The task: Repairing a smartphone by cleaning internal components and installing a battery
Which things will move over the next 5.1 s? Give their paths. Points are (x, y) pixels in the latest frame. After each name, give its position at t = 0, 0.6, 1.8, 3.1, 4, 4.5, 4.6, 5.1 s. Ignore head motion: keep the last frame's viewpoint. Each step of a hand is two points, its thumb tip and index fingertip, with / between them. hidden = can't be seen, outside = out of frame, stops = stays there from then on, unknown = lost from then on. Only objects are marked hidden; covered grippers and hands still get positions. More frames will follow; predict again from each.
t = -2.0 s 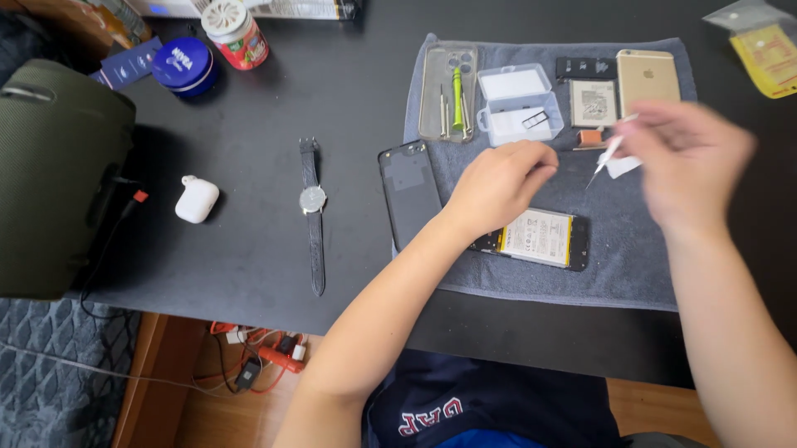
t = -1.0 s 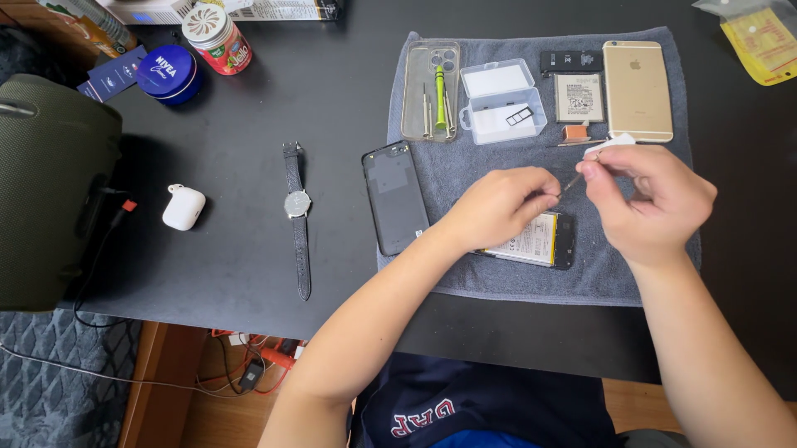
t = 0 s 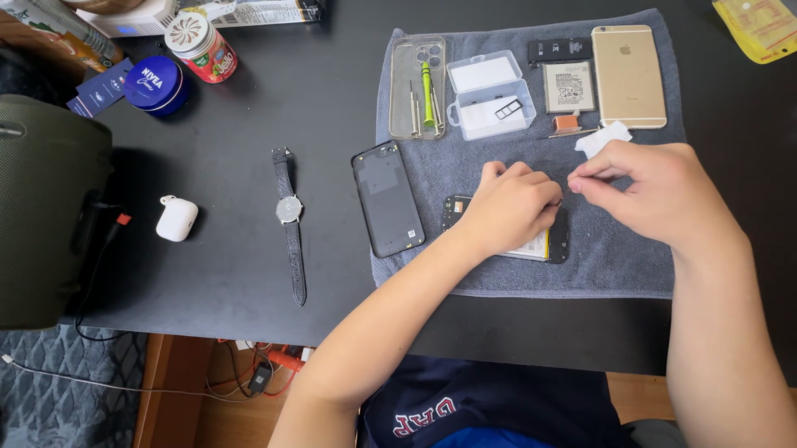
left hand: (554, 205)/(544, 210) (541, 202)/(546, 208) (506, 193)/(515, 196) stops

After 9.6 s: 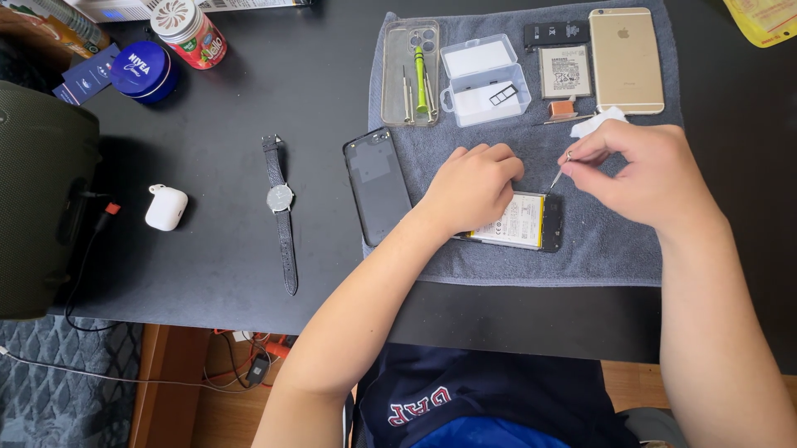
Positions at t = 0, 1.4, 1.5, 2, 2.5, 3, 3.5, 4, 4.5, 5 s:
left hand: (501, 182)/(510, 184) (502, 182)/(510, 184) (503, 182)/(511, 184) (503, 182)/(511, 184) (503, 182)/(512, 183) (503, 182)/(511, 184) (502, 181)/(511, 184) (503, 181)/(511, 184) (503, 182)/(511, 184) (534, 210)/(524, 180)

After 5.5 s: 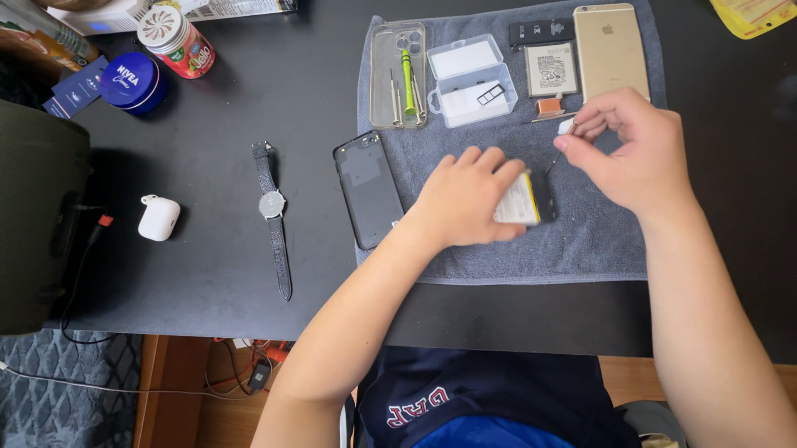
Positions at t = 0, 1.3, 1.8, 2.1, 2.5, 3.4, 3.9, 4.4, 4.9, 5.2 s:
small silver screwdriver: (559, 152) (575, 142) (568, 145) stops
left hand: (518, 233)/(517, 169) (433, 124)/(438, 118) (435, 127)/(437, 123) (436, 103)/(438, 100) (435, 102)/(440, 99) (423, 96)/(432, 103) (438, 86)/(443, 104) (460, 92)/(454, 107) (438, 83)/(440, 101) (440, 87)/(442, 103)
right hand: (559, 141)/(580, 123) (576, 134)/(578, 113) (570, 137)/(570, 117) (570, 138)/(569, 118) (572, 138)/(568, 118) (563, 141)/(565, 121) stops

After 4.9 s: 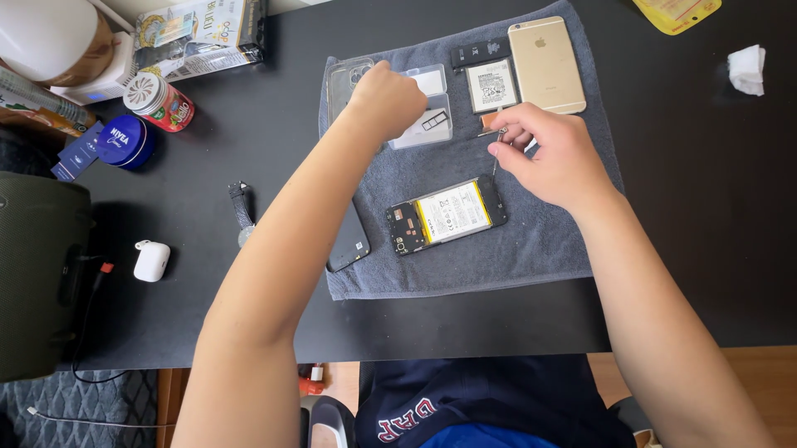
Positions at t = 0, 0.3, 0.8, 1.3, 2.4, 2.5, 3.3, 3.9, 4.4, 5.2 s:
small silver screwdriver: (497, 153) (497, 155) (497, 155) (499, 154) (496, 148) (496, 147) (506, 128) (507, 131) (507, 131) (499, 136)
left hand: (388, 107)/(393, 123) (391, 111)/(395, 125) (404, 115)/(407, 124) (401, 116)/(402, 124) (455, 164)/(464, 159) (453, 162)/(464, 159) (455, 178)/(458, 177) (460, 167)/(470, 168) (454, 172)/(460, 171) (459, 184)/(463, 153)
right hand: (495, 151)/(495, 132) (496, 151)/(492, 133) (496, 152)/(492, 133) (498, 150)/(495, 130) (499, 133)/(502, 120) (500, 130)/(503, 120) (508, 116)/(528, 100) (510, 115)/(531, 99) (511, 115)/(531, 98) (504, 121)/(524, 105)

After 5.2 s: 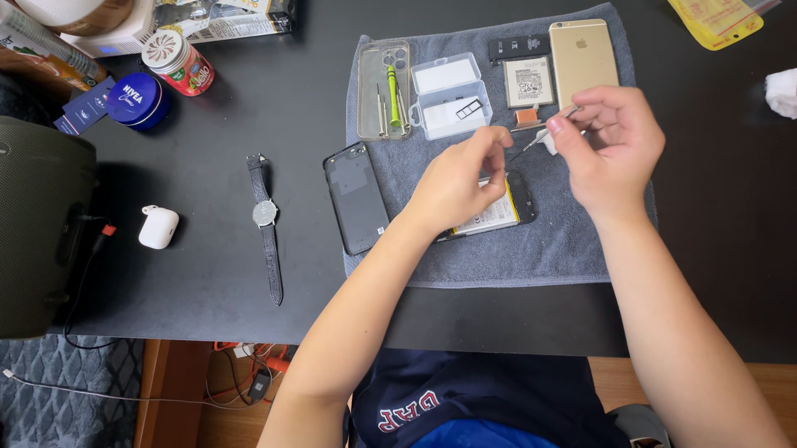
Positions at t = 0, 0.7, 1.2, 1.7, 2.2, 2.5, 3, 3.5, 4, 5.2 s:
small silver screwdriver: (545, 132) (529, 146) (522, 149) (527, 147) (524, 147) (525, 148) (526, 153) (525, 155) (533, 146) (556, 127)
left hand: (495, 178)/(506, 146) (496, 178)/(514, 146) (510, 177)/(523, 141) (514, 173)/(525, 153) (514, 174)/(529, 148) (513, 174)/(526, 152) (495, 165)/(510, 143) (488, 170)/(499, 161) (508, 176)/(508, 174) (512, 152)/(506, 151)
right hand: (553, 117)/(577, 101) (535, 133)/(551, 118) (524, 137)/(528, 138) (530, 134)/(533, 134) (527, 136)/(530, 133) (527, 136)/(532, 134) (529, 138)/(533, 131) (528, 134)/(533, 130) (542, 125)/(554, 121) (577, 101)/(600, 95)

